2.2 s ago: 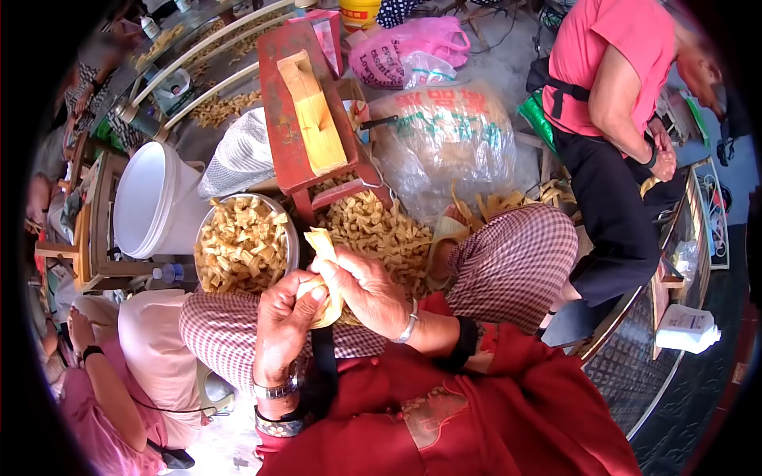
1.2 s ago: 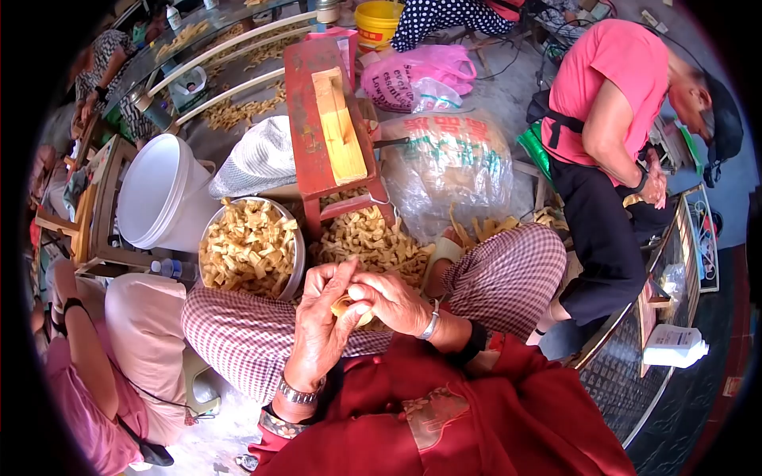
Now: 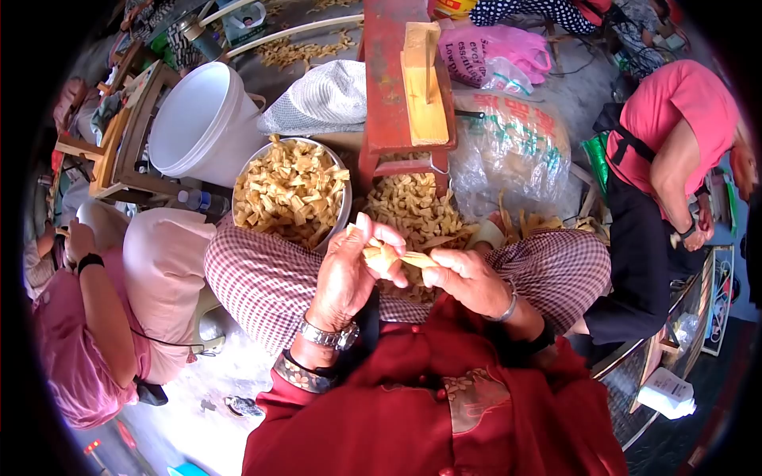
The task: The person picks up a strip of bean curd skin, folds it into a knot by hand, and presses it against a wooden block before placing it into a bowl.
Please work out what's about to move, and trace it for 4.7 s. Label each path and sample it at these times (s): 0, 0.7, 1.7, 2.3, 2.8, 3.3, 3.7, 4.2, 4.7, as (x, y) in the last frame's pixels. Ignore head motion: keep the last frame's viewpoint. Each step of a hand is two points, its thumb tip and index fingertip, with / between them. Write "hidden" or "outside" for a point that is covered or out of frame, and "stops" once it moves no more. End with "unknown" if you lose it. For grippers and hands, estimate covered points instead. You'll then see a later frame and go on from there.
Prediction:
bean curd skin strip: (399, 257) (409, 234) (439, 69) (434, 164) (395, 262) (409, 216) (412, 273) (410, 267) (421, 257)
left hand: (356, 214)/(398, 244) (411, 221)/(416, 220) (414, 56)/(420, 61) (410, 158)/(402, 165) (402, 205)/(417, 220) (407, 247)/(405, 244) (406, 259)/(399, 246) (434, 271)/(431, 231) (364, 236)/(409, 240)
right hand: (428, 273)/(428, 276) (445, 260)/(456, 266) (480, 80)/(489, 91) (452, 168)/(462, 168) (382, 313)/(383, 303) (420, 221)/(406, 230) (421, 250)/(412, 251) (428, 246)/(413, 253) (472, 237)/(460, 245)

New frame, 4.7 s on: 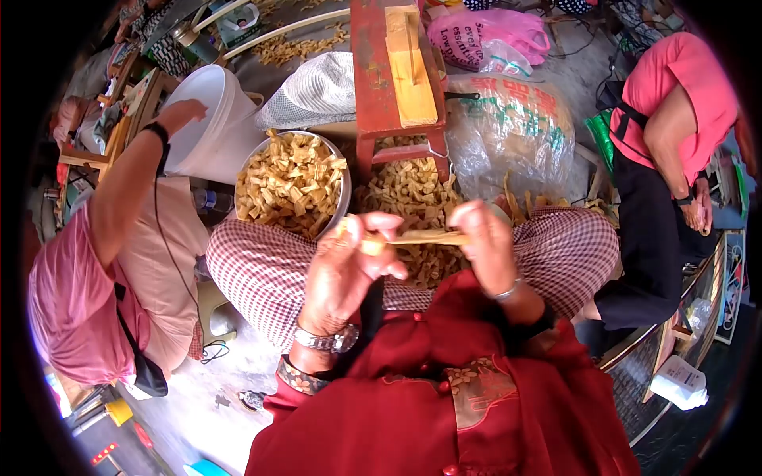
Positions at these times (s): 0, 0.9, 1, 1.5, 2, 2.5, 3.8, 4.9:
bean curd skin strip: (411, 238) (391, 212) (392, 208) (401, 86) (440, 81) (400, 232) (399, 268) (411, 267)
left hand: (349, 218)/(396, 220) (386, 198)/(392, 197) (381, 193)/(387, 193) (370, 73)/(376, 76) (389, 78)/(385, 89) (400, 196)/(420, 215) (395, 257)/(408, 226) (392, 234)/(428, 244)
right hand: (465, 216)/(454, 226) (415, 228)/(409, 236) (413, 223)/(410, 237) (448, 96)/(464, 109) (452, 97)/(461, 104) (367, 293)/(375, 282) (418, 253)/(411, 250) (439, 228)/(424, 226)

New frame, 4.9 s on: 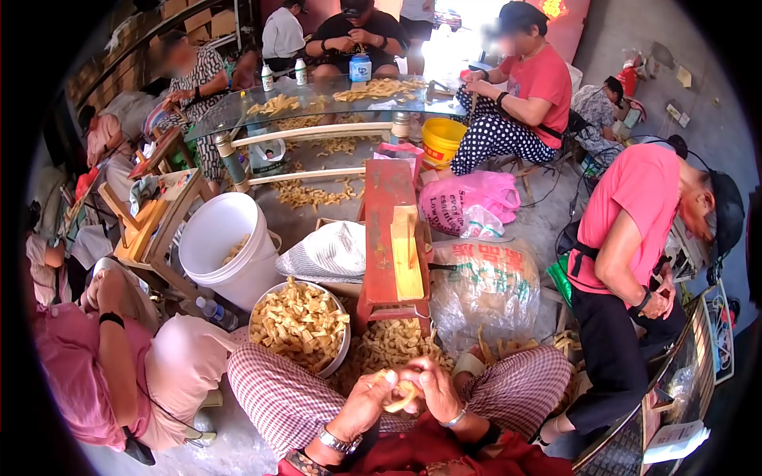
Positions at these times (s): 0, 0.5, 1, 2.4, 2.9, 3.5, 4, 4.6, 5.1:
bean curd skin strip: (402, 395) (396, 381) (393, 381) (402, 275) (424, 266) (392, 367) (405, 355) (402, 376) (402, 370)
left hand: (392, 373)/(415, 380) (362, 357)/(389, 369) (354, 355)/(379, 365) (381, 261)/(386, 272) (395, 256)/(392, 266) (389, 347)/(403, 357) (386, 364)/(387, 378) (398, 371)/(394, 369) (402, 371)/(405, 354)
right hand: (422, 370)/(411, 369) (419, 379)/(424, 383) (420, 387)/(427, 389) (434, 283)/(444, 287) (435, 277)/(441, 280) (376, 411)/(373, 405) (409, 364)/(410, 358) (403, 363)/(402, 375) (411, 365)/(404, 368)

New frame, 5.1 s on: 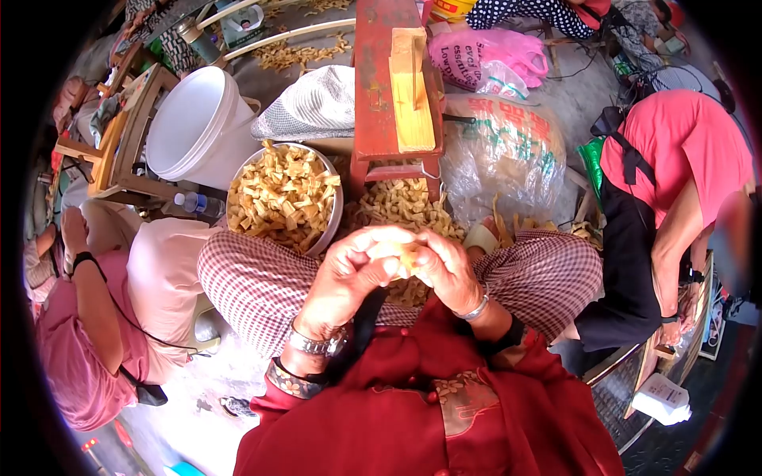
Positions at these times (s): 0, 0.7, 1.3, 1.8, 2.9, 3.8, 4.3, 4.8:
bean curd skin strip: (402, 257) (402, 251) (400, 238) (401, 192) (403, 235) (394, 258) (393, 274) (385, 283)
left hand: (401, 261)/(408, 234) (356, 220)/(398, 230) (396, 228)/(396, 229) (374, 176)/(374, 177) (385, 228)/(401, 253) (384, 260)/(389, 275) (383, 274)/(386, 261) (369, 277)/(381, 247)
right hand: (415, 250)/(405, 251) (453, 240)/(445, 239) (414, 251)/(412, 246) (435, 199)/(451, 205) (382, 283)/(384, 278) (398, 249)/(397, 245) (392, 261)/(394, 269) (395, 278)/(396, 265)

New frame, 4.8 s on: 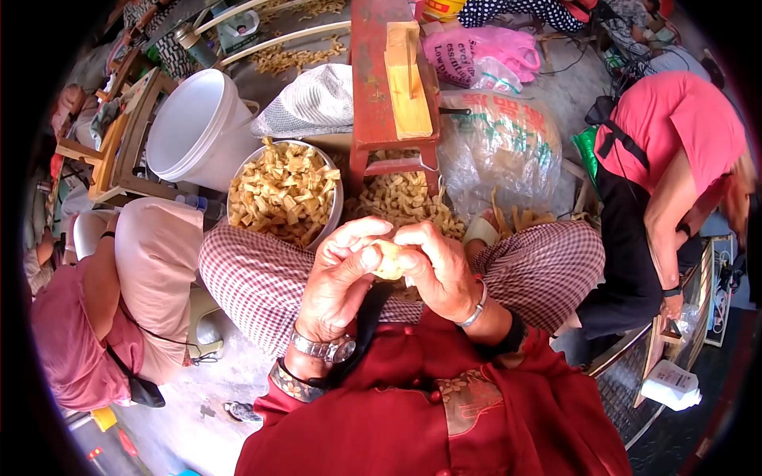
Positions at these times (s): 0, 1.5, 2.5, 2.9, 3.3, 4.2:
bean curd skin strip: (388, 259) (381, 242) (394, 144) (407, 67) (372, 81) (372, 204)
left hand: (372, 252)/(383, 224) (344, 213)/(387, 211) (371, 136)/(373, 138) (386, 60)/(389, 63) (379, 74)/(380, 80) (387, 206)/(385, 212)
right hand: (398, 253)/(399, 242) (410, 251)/(412, 239) (427, 151)/(434, 148) (448, 72)/(447, 66) (458, 86)/(456, 89) (535, 160)/(532, 170)

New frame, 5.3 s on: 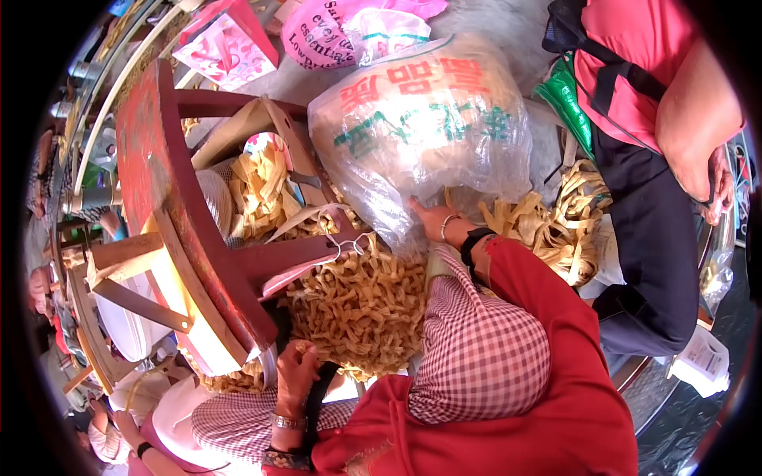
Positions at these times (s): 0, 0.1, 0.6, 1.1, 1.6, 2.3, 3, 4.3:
left hand: (313, 348)/(314, 349) (315, 348)/(316, 348) (314, 344)/(316, 347) (336, 354)/(327, 334) (401, 290)/(404, 279) (393, 300)/(396, 288) (396, 289)/(397, 278) (403, 300)/(403, 281)
right hand: (432, 225)/(411, 197) (427, 213)/(413, 189) (407, 221)/(413, 222) (410, 242)/(408, 245) (401, 277)/(399, 275) (410, 289)/(394, 277) (407, 270)/(402, 265) (428, 160)/(425, 158)

